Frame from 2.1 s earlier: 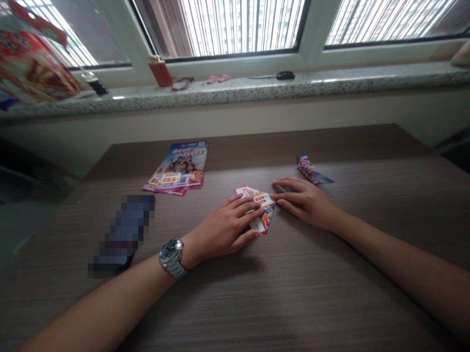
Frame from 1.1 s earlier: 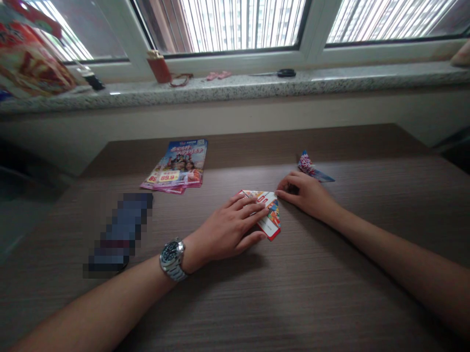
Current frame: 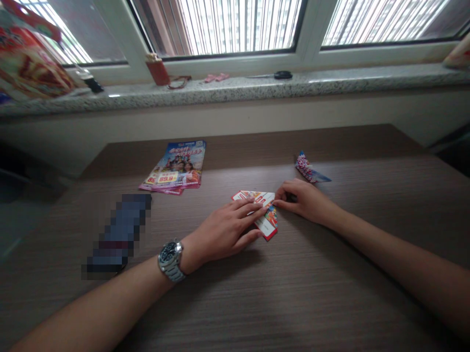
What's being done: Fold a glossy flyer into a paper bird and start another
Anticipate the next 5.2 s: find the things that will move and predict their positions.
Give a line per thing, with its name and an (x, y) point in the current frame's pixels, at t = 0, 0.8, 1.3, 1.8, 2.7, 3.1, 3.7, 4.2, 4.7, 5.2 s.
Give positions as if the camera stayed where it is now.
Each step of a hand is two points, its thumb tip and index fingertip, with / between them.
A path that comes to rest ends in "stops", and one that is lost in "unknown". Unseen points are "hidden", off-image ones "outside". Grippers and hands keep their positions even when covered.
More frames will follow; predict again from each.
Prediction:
partly folded glossy flyer: (258, 210) (257, 211) (258, 210) (258, 210) (255, 202) stops
left hand: (262, 234)/(271, 211) (261, 235)/(271, 211) (261, 235)/(270, 211) (260, 237)/(271, 211) (259, 231)/(265, 208) (258, 230)/(264, 208) (258, 231)/(265, 208) (259, 237)/(269, 216) (262, 244)/(271, 222) (262, 245)/(270, 222)
right hand: (273, 203)/(278, 204) (274, 225)/(281, 225) (276, 232)/(281, 229) (278, 207)/(268, 201) (274, 216)/(264, 208) (274, 212)/(267, 207) (273, 209)/(272, 209) (270, 210)/(274, 213) (270, 209)/(274, 212) (276, 189)/(280, 192)

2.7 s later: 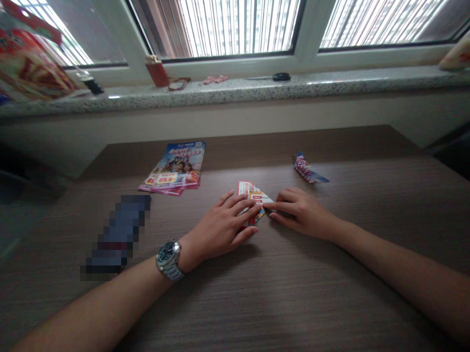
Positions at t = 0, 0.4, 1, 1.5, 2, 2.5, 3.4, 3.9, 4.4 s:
left hand: (257, 232)/(264, 208) (257, 231)/(263, 208) (257, 231)/(263, 209) (258, 237)/(268, 217) (261, 244)/(270, 222) (261, 245)/(269, 223) (261, 248)/(270, 221) stops
right hand: (273, 216)/(263, 209) (273, 212)/(265, 207) (272, 209)/(271, 209) (268, 211)/(272, 213) (269, 210)/(273, 212) (275, 189)/(279, 192) (269, 201)/(262, 191) (267, 206)/(257, 188) (268, 208)/(258, 187)

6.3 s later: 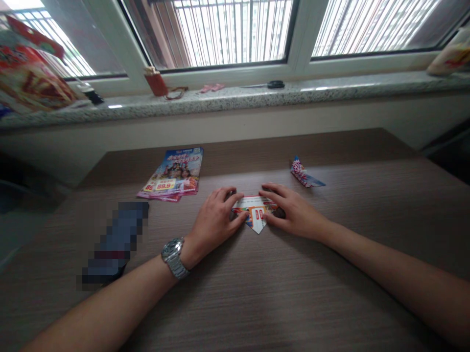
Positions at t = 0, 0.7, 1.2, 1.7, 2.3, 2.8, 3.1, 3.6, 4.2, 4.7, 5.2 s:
left hand: (245, 212)/(245, 196) (245, 213)/(246, 197) (246, 216)/(246, 206) (247, 216)/(251, 205) (250, 222)/(255, 213) (249, 227)/(258, 216) (248, 228)/(258, 216) (249, 233)/(258, 216) (253, 238)/(258, 216) (253, 236)/(258, 215) (249, 229)/(253, 209)
right hand: (264, 217)/(256, 195) (264, 216)/(259, 197) (262, 218)/(259, 199) (263, 220)/(257, 209) (267, 223)/(256, 214) (268, 222)/(255, 212) (268, 223)/(255, 210) (268, 223)/(255, 211) (266, 225)/(254, 211) (268, 223)/(256, 208) (268, 223)/(258, 212)

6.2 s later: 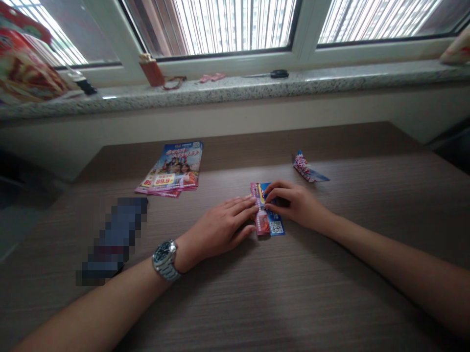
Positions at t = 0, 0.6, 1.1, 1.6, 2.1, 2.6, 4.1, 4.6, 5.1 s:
right hand: (267, 205)/(267, 206) (265, 208)/(268, 208) (265, 218)/(269, 216) (269, 235)/(273, 232) (270, 219)/(269, 219) (270, 208)/(268, 206) (265, 195)/(268, 197) (262, 186)/(266, 188) (262, 185)/(264, 187)

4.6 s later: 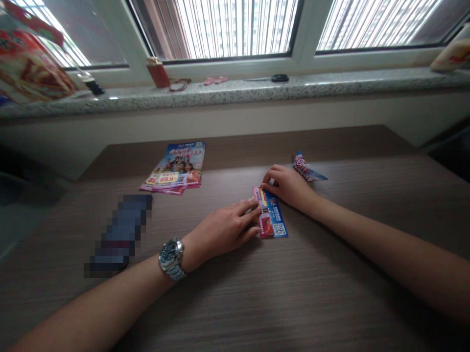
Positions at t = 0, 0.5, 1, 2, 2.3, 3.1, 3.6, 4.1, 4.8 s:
left hand: (260, 230)/(265, 211) (260, 229)/(265, 211) (261, 227)/(262, 214) (260, 227)/(262, 203) stops
right hand: (263, 185)/(266, 187) (263, 184)/(264, 186) (269, 209)/(260, 196) (268, 206)/(267, 202) (266, 208)/(269, 207) (263, 195)/(266, 196) (260, 186)/(263, 188) (262, 186)/(265, 188) (271, 211)/(260, 200)

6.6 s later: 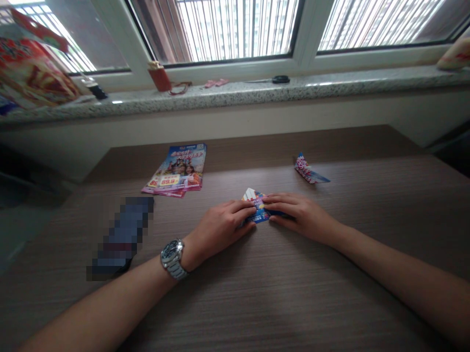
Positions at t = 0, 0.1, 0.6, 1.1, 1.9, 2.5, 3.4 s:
left hand: (254, 224)/(260, 212) (254, 224)/(260, 212) (254, 224)/(259, 214) (255, 225)/(260, 214) (251, 219)/(257, 209) (243, 207)/(248, 196) (250, 218)/(254, 211)
right hand: (272, 218)/(262, 210) (272, 219)/(262, 210) (272, 219)/(263, 211) (273, 219)/(263, 212) (280, 210)/(269, 208) (284, 204)/(279, 201) (275, 206)/(269, 194)

